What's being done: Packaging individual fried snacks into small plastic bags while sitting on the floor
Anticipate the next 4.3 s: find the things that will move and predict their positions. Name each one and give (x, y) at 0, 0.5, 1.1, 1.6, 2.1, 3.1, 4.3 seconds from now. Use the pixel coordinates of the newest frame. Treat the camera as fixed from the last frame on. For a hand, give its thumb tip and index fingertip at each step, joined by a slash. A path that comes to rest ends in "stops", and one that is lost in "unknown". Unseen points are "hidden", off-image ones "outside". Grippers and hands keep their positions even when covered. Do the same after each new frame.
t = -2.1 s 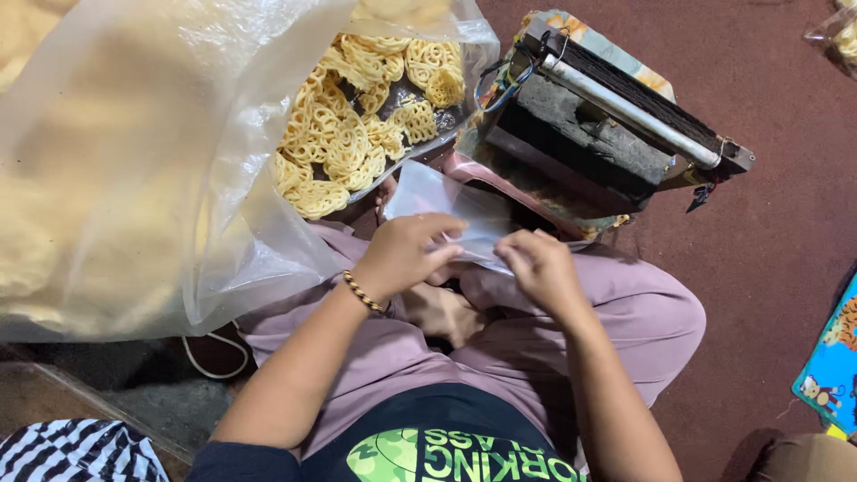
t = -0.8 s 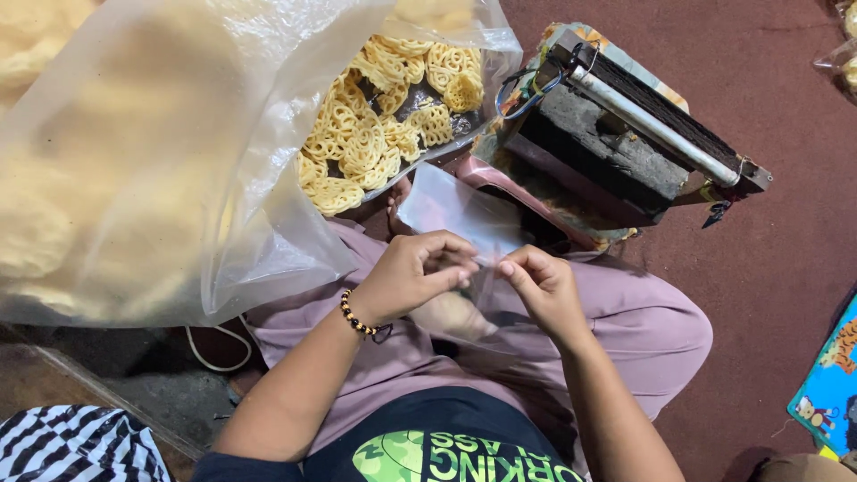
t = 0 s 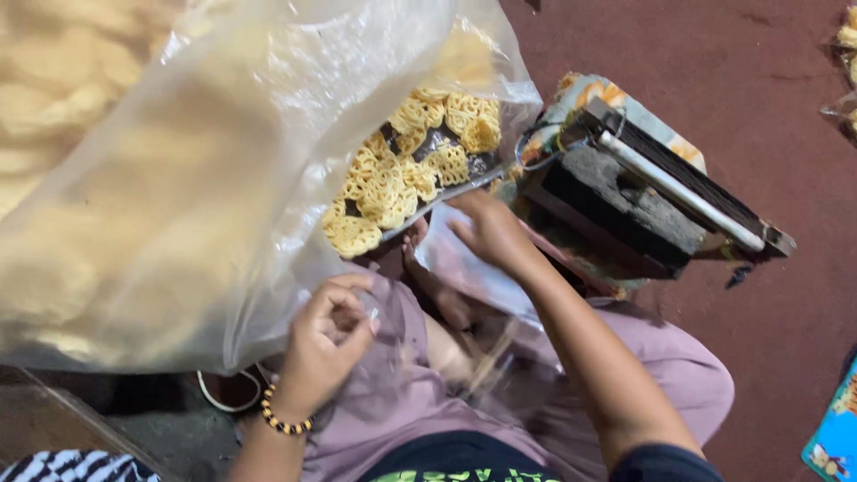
small clear plastic bag: (408, 351) (388, 337) (386, 349) (391, 352) (459, 339) (531, 404) (492, 436)
round yellow lattice crackers: hidden hidden (407, 148) (423, 139) (509, 313) (581, 415) (520, 422)
left hand: (375, 325)/(362, 316) (338, 309)/(366, 314) (348, 318)/(367, 335) (348, 328)/(364, 337) (428, 297)/(449, 279) (498, 383)/(528, 352) (487, 443)/(502, 388)
right hand: (452, 220)/(451, 201) (461, 137)/(475, 147) (420, 131)/(415, 134) (431, 116)/(423, 123) (534, 366)/(532, 338) (617, 458)/(632, 424) (547, 370)/(526, 356)

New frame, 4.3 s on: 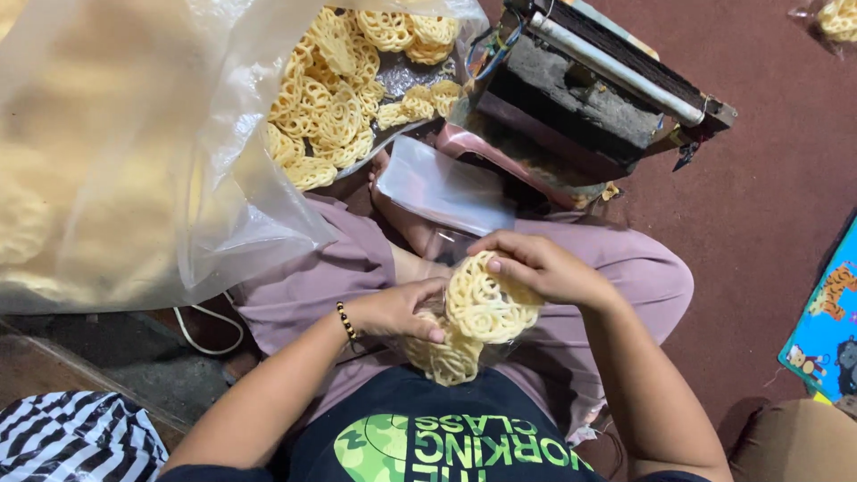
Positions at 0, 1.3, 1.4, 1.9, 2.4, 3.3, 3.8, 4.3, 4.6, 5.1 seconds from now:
small clear plastic bag: (453, 335) (469, 363) (471, 352) (501, 292) (515, 283) (566, 143) (567, 139) (568, 151) (567, 218) (530, 273)
round yellow lattice crackers: (475, 315) (467, 374) (469, 363) (495, 296) (508, 284) (561, 152) (561, 148) (561, 159) (566, 221) (531, 277)
left hand: (446, 339)/(462, 294) (474, 341)/(491, 283) (476, 332)/(489, 274) (463, 276)/(463, 269) (459, 244)/(476, 243) (556, 68)/(553, 72) (554, 60)/(552, 66) (555, 83)/(553, 86) (555, 199)/(553, 197) (468, 236)/(473, 230)
right hand: (493, 257)/(475, 249) (515, 330)/(515, 336) (534, 318)/(532, 307) (584, 292)/(572, 284) (605, 284)/(594, 283) (651, 125)/(647, 131) (652, 120)/(648, 124) (654, 140)/(651, 139) (591, 211)/(585, 201) (675, 276)/(640, 272)

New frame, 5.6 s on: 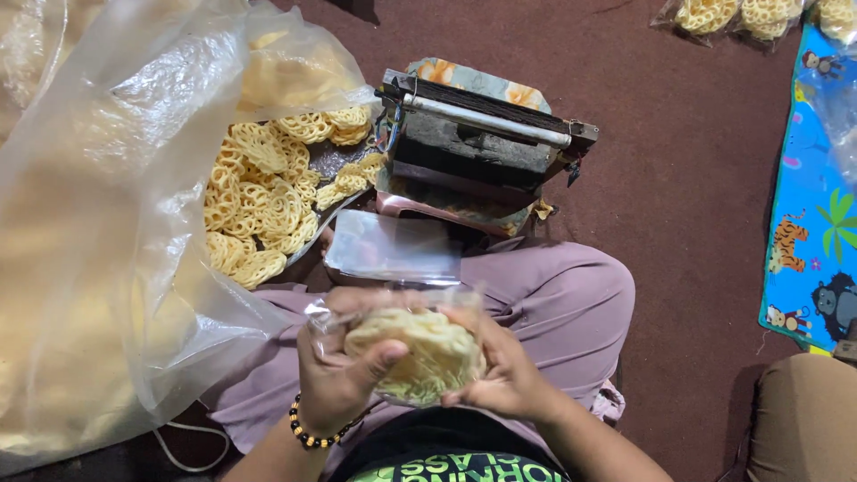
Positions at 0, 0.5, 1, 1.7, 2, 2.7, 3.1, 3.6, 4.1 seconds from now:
small clear plastic bag: (408, 322) (408, 322) (414, 331) (412, 319) (442, 338) (420, 330) (367, 317) (338, 343) (323, 329)
left hand: (404, 351)/(388, 299) (355, 324)/(318, 265) (404, 360)/(410, 347) (362, 293)/(399, 291) (406, 319)/(422, 324) (380, 302)/(373, 275) (322, 306)/(328, 296) (319, 333)/(314, 329) (280, 317)/(294, 320)
right hand: (448, 402)/(445, 315) (692, 242)/(702, 217) (583, 389)/(590, 375) (621, 291)/(627, 270) (439, 330)/(436, 247) (455, 274)/(462, 236) (353, 279)/(353, 277) (256, 166)/(268, 147) (315, 142)/(337, 133)

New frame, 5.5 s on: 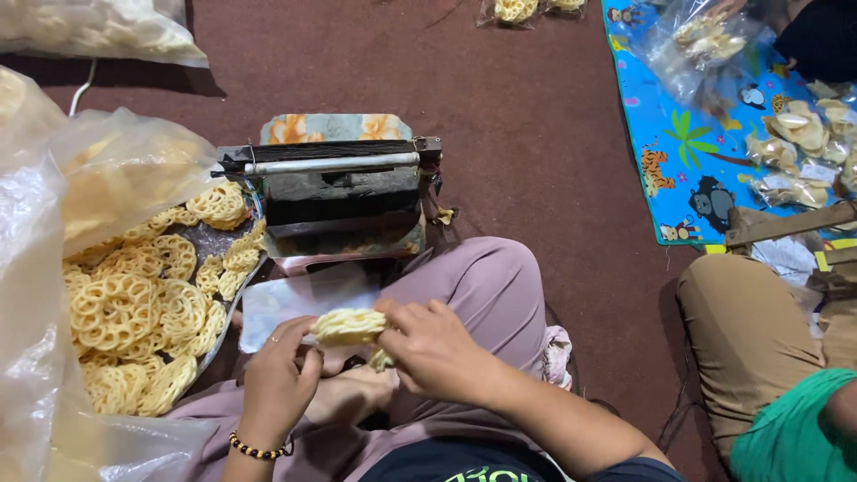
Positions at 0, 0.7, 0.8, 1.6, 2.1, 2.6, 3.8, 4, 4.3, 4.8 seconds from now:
small clear plastic bag: (341, 359) (354, 380) (356, 385) (333, 408) (317, 419) (336, 369) (364, 434) (361, 444) (346, 421) (349, 390)
round yellow lattice crackers: (351, 329) (381, 358) (390, 360) (331, 386) (306, 401) (330, 353) (373, 424) (365, 447) (347, 425) (346, 407)
left hand: (311, 353)/(319, 320) (349, 387)/(352, 346) (353, 389)/(361, 350) (311, 411)/(317, 363) (305, 424)/(308, 378) (305, 365)/(307, 340) (360, 434)/(360, 384) (358, 414)/(363, 384) (333, 391)/(338, 351) (347, 401)/(312, 340)
right hand: (401, 364)/(389, 339) (380, 390)/(383, 381) (376, 393)/(378, 384) (389, 386)/(341, 353) (349, 410)/(309, 383) (367, 349)/(342, 326) (361, 380)/(354, 373) (350, 435)/(337, 409) (361, 387)/(354, 382) (386, 336)/(372, 300)

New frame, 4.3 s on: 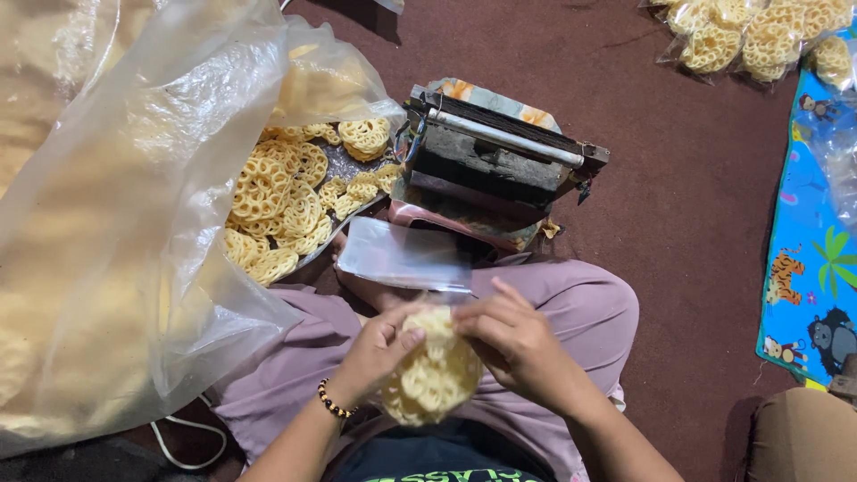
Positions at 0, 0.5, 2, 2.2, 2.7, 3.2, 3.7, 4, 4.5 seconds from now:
small clear plastic bag: (431, 364) (444, 340) (447, 291) (449, 297) (465, 283) (487, 204) (490, 198) (489, 198) (482, 228)
round yellow lattice crackers: (431, 368) (437, 352) (436, 290) (440, 296) (461, 279) (483, 214) (484, 209) (484, 210) (476, 227)
left hand: (425, 334)/(435, 303) (442, 347)/(426, 282) (408, 286)/(407, 290) (393, 272)/(394, 274) (417, 272)/(426, 259) (455, 151)/(459, 156) (455, 145)/(456, 148) (456, 144)/(456, 146) (458, 207)/(459, 210)
right hand: (467, 340)/(459, 334) (507, 307)/(499, 271) (515, 295)/(512, 300) (524, 285)/(527, 288) (524, 300)/(523, 294) (553, 183)/(552, 182) (549, 173)/(549, 175) (551, 174)/(552, 176) (528, 213)/(539, 196)

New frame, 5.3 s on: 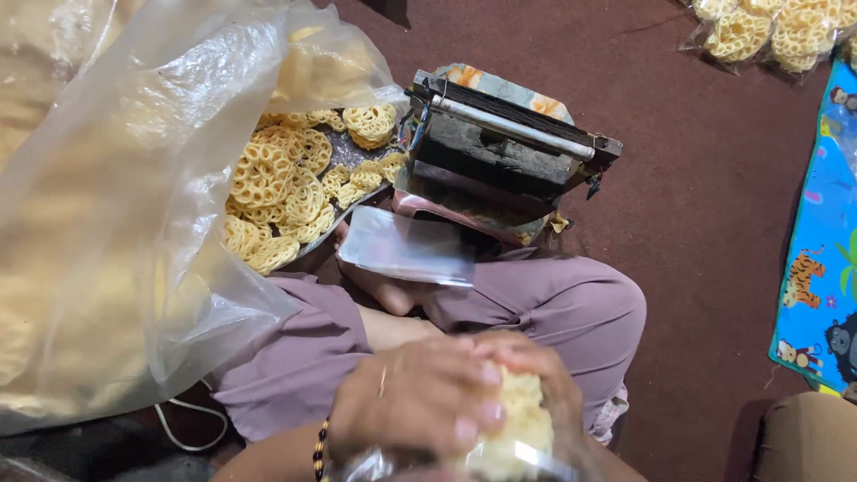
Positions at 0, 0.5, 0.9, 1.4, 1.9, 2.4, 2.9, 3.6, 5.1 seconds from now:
small clear plastic bag: (489, 428) (704, 120) hidden hidden hidden hidden hidden hidden hidden
round yellow lattice crackers: (509, 422) (704, 120) hidden hidden hidden hidden hidden hidden hidden
small clear plastic bag: hidden hidden (377, 243) (374, 257) (404, 287) (440, 310) (316, 311) (279, 284) (379, 366)
round yellow lattice crackers: hidden hidden hidden hidden hidden hidden hidden (332, 188) (402, 328)
left hand: (463, 473)/(462, 435) (346, 325)/(362, 265) (348, 302)/(343, 268) (390, 303)/(389, 253) (361, 276)/(370, 249) (293, 274)/(288, 231) (290, 309)/(297, 296) (252, 304)/(256, 304) (385, 314)/(404, 299)
right hand: (548, 457)/(502, 356) (696, 233)/(660, 191) (423, 289)/(425, 259) (451, 295)/(441, 293) (477, 290)/(473, 287) (492, 294)/(486, 281) (347, 211)/(340, 195) (339, 184)/(347, 170) (411, 342)/(406, 284)

